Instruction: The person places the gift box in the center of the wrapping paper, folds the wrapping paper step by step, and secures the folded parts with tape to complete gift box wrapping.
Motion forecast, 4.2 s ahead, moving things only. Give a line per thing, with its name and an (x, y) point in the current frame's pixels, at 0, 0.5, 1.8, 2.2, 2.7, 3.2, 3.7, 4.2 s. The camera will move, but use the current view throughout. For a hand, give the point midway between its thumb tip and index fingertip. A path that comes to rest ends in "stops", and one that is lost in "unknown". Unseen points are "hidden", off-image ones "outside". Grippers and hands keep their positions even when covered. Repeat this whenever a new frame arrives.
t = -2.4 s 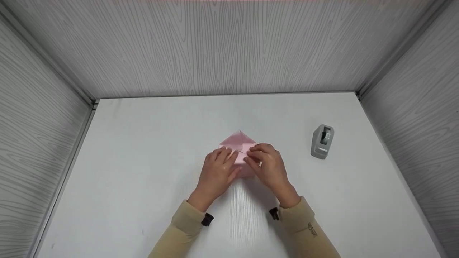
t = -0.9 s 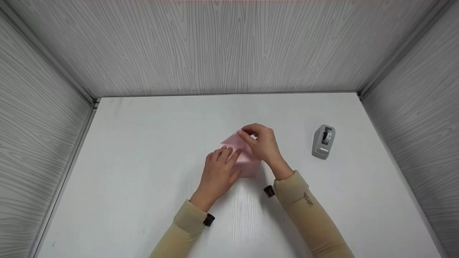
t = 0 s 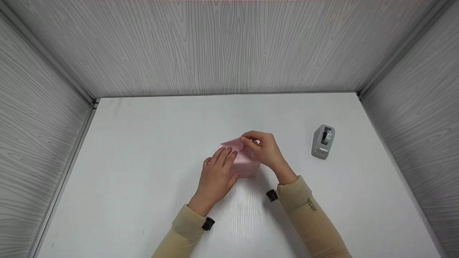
right hand: (238, 136) (239, 142) (237, 151) (239, 157) (243, 154) stops

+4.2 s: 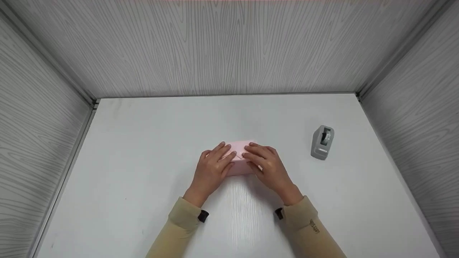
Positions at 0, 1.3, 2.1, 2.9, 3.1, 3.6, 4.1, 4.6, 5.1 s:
right hand: (242, 155) (320, 145) (324, 143) (323, 143) (323, 143) (325, 142) (325, 145) (324, 150) (320, 154)

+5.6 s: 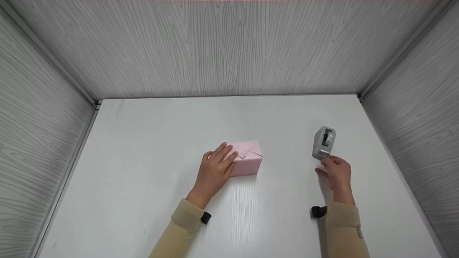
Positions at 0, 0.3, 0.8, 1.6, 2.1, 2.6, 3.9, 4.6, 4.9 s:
strip of clear tape: (323, 157) (323, 157) (323, 159) (323, 160) (299, 161) (278, 157) (242, 156) stops
right hand: (320, 157) (322, 155) (321, 158) (322, 160) (295, 162) (275, 160) (238, 157) stops

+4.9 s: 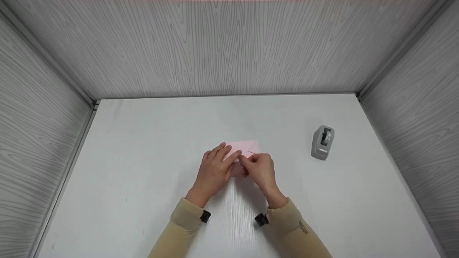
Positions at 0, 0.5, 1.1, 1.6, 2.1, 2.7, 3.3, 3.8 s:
strip of clear tape: (240, 156) (241, 159) (241, 159) (241, 158) (241, 157) (240, 160) (240, 145) (238, 138)
left hand: (234, 155) (234, 155) (234, 155) (234, 155) (223, 152) (219, 160) (222, 156) (222, 149)
right hand: (238, 158) (236, 162) (235, 162) (238, 163) (256, 165) (256, 159) (254, 156) (250, 149)

